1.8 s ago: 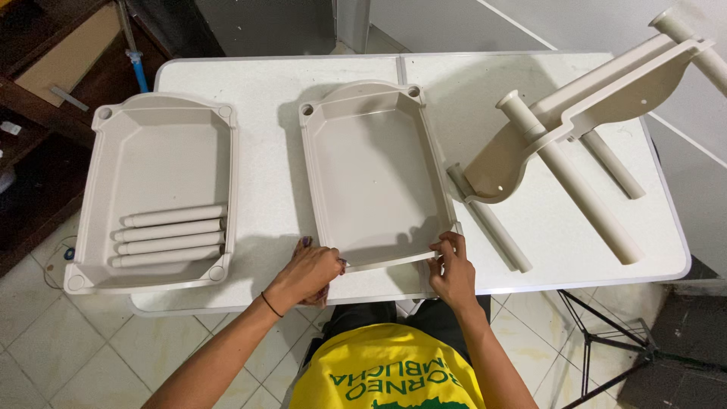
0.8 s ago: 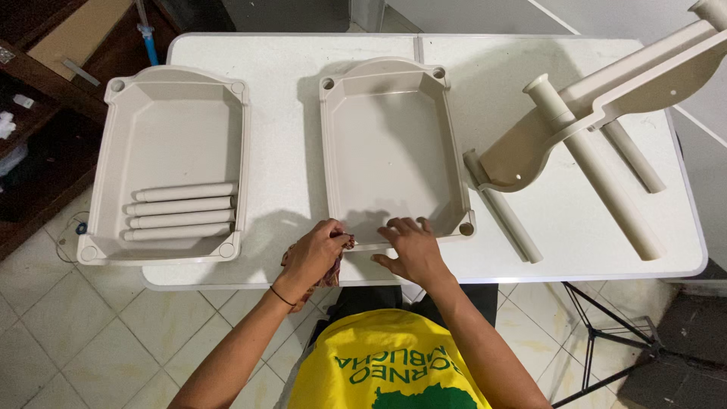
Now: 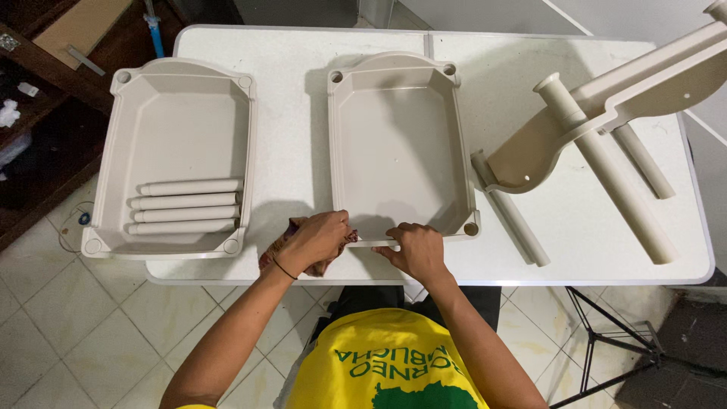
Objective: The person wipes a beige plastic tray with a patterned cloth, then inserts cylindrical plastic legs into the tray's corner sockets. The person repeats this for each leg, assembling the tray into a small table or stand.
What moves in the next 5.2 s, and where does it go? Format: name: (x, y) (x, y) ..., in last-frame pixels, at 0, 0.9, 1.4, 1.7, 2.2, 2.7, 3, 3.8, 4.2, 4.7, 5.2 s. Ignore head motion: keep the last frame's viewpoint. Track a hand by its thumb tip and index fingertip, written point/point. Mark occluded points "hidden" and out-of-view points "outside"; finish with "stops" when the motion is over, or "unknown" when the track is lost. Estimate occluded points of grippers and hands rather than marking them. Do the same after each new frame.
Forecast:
beige plastic tray: (401, 150) (398, 152) (406, 151) (391, 161) (381, 164) (373, 172) (382, 172) (375, 183) (362, 167) (365, 176) (360, 196)
patterned cloth: (309, 252) (322, 265) (339, 271) (322, 273) (340, 263) (316, 266) (324, 268) (321, 294) (332, 295) (348, 296) (380, 311)
left hand: (341, 236)/(341, 237) (341, 243)/(340, 242) (350, 240)/(352, 235) (339, 254)/(354, 254) (346, 219)/(354, 221) (327, 227)/(321, 231) (334, 231)/(332, 224) (312, 248)/(332, 251) (320, 254)/(354, 255) (339, 273)/(345, 252) (369, 264)/(390, 276)
right hand: (375, 252)/(390, 237) (377, 253)/(393, 240) (379, 253)/(396, 240) (383, 262)/(396, 244) (388, 269)/(394, 251) (394, 271)/(403, 258) (413, 270)/(421, 260) (484, 142)/(486, 163) (492, 158)/(473, 138) (459, 195)/(474, 173) (438, 196)/(470, 165)

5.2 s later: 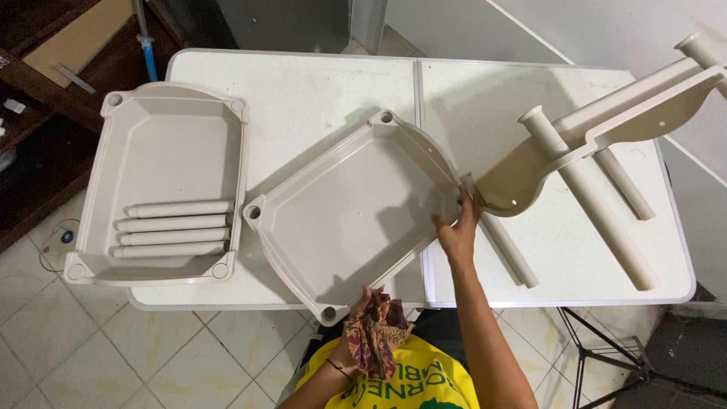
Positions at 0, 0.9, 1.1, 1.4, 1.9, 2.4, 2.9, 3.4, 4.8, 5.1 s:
beige plastic tray: (356, 216) (368, 195) (368, 192) (361, 180) (377, 175) (381, 175) (374, 171) stops
patterned cloth: (376, 333) (278, 305) (234, 309) (243, 300) (272, 308) (392, 271) (440, 285) (440, 270) (441, 300) (449, 294)
beige plastic tray: (162, 184) (162, 184) (169, 186) (176, 183) (231, 185) stops
left hand: (365, 285)/(386, 297) (292, 266)/(259, 248) (278, 260)/(229, 241) (281, 254)/(242, 241) (322, 269)/(279, 244) (390, 258)/(384, 236) (429, 270)/(423, 239) (417, 272)/(417, 260) (416, 275)/(413, 266) (419, 273)/(412, 267)
right hand: (433, 216)/(463, 185) (411, 237)/(444, 211) (410, 230)/(442, 201) (407, 219)/(433, 193) (435, 203)/(448, 182) (403, 289)/(406, 258) (452, 274)/(457, 249) (437, 261)/(440, 253) (443, 263)/(439, 250) (443, 257)/(437, 249)

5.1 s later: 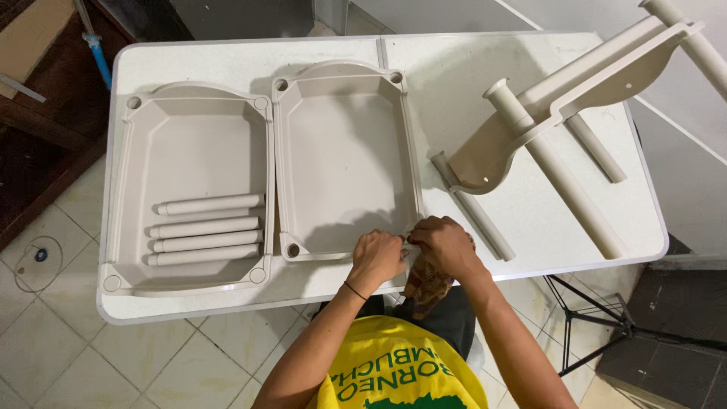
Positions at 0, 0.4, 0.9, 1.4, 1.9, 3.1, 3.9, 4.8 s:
patterned cloth: (428, 281) (421, 283) (420, 275) (413, 274) (406, 278) (436, 282) (414, 292) (395, 280)
left hand: (399, 262)/(392, 257) (396, 264)/(392, 257) (396, 265)/(391, 258) (396, 265)/(392, 259) (397, 265)/(393, 259) (404, 258)/(395, 255) (403, 259)/(391, 257) (343, 238)/(336, 255)
right hand: (420, 245)/(413, 237) (416, 245)/(418, 233) (421, 241)/(423, 235) (429, 252)/(420, 229) (422, 249)/(413, 239) (461, 268)/(445, 262) (424, 230)/(424, 226) (400, 255)/(401, 236)

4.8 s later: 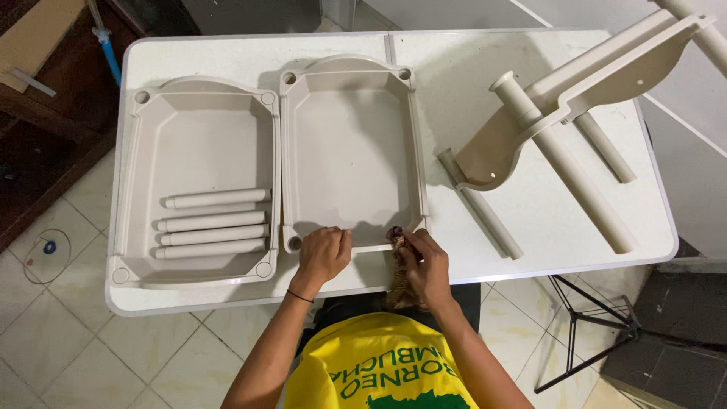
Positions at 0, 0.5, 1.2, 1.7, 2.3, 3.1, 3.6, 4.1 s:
beige plastic tray: (353, 155) (351, 154) (354, 155) (355, 157) (355, 156) (354, 153) (377, 159) (387, 160)
patterned cloth: (400, 273) (369, 281) (367, 284) (380, 279) (349, 275) (324, 279) (333, 278) (331, 283)
left hand: (348, 231)/(341, 248) (347, 232)/(346, 245) (348, 233)/(341, 246) (348, 226)/(350, 233) (362, 254)/(353, 216) (300, 251)/(315, 244) (321, 254)/(335, 238) (336, 239)/(337, 244)
right hand: (405, 248)/(406, 229) (371, 248)/(371, 235) (357, 248)/(359, 234) (395, 240)/(400, 230) (352, 230)/(347, 230) (361, 228)/(375, 247) (392, 237)/(399, 248) (399, 238)/(406, 249)

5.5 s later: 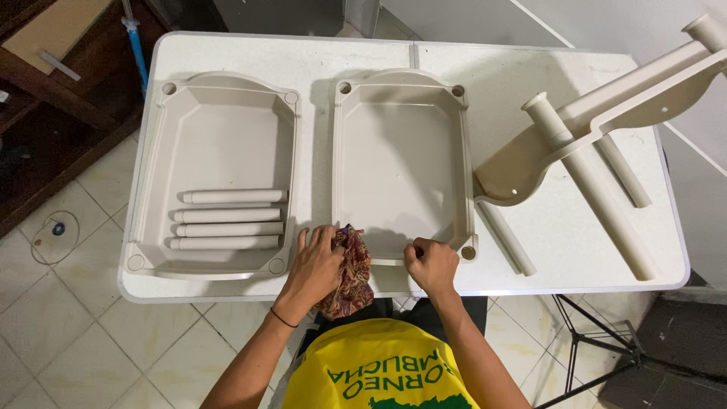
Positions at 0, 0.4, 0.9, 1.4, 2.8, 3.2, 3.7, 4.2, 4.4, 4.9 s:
patterned cloth: (348, 276) (347, 277) (337, 280) (341, 281) (345, 274) (339, 256) (319, 205) (315, 202) (316, 208) (276, 236)
left hand: (331, 265)/(334, 259) (358, 262)/(339, 262) (331, 272)/(331, 270) (347, 272)/(341, 259) (344, 261)/(336, 267) (332, 250)/(331, 239) (318, 203)/(317, 206) (320, 226)/(319, 216) (321, 238)/(320, 228) (254, 229)/(260, 226)
right hand: (411, 247)/(414, 256) (411, 247)/(414, 256) (412, 251)/(415, 257) (411, 249)/(414, 257) (408, 249)/(410, 254) (407, 248)/(409, 252) (407, 248)/(409, 251) (406, 247)/(409, 254) (407, 247)/(411, 254) (388, 247)/(388, 247)

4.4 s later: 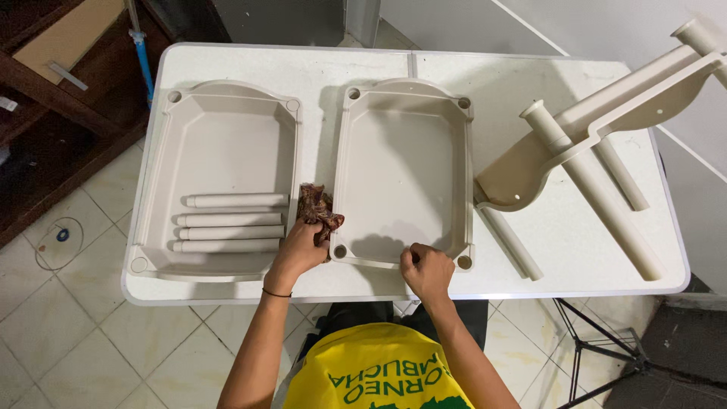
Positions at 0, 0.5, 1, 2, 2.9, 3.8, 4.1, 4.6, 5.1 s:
beige cylindrical plastic leg: (235, 200) (235, 200) (235, 200) (241, 196) (360, 203) (344, 232) (336, 235) (325, 243) (329, 243)
left hand: (323, 242)/(322, 232) (258, 233)/(263, 231) (263, 232)/(251, 200) (268, 234)/(253, 199) (317, 233)/(316, 217) (333, 255)/(330, 243) (338, 258)/(332, 238) (335, 257)/(335, 242) (334, 253)/(328, 242)
right hand: (408, 251)/(412, 258) (389, 251)/(389, 250) (279, 220)/(277, 210) (291, 208)/(284, 192) (381, 197)/(383, 171) (329, 250)/(326, 226) (323, 257)/(319, 237) (303, 264)/(299, 248) (307, 244)/(305, 242)

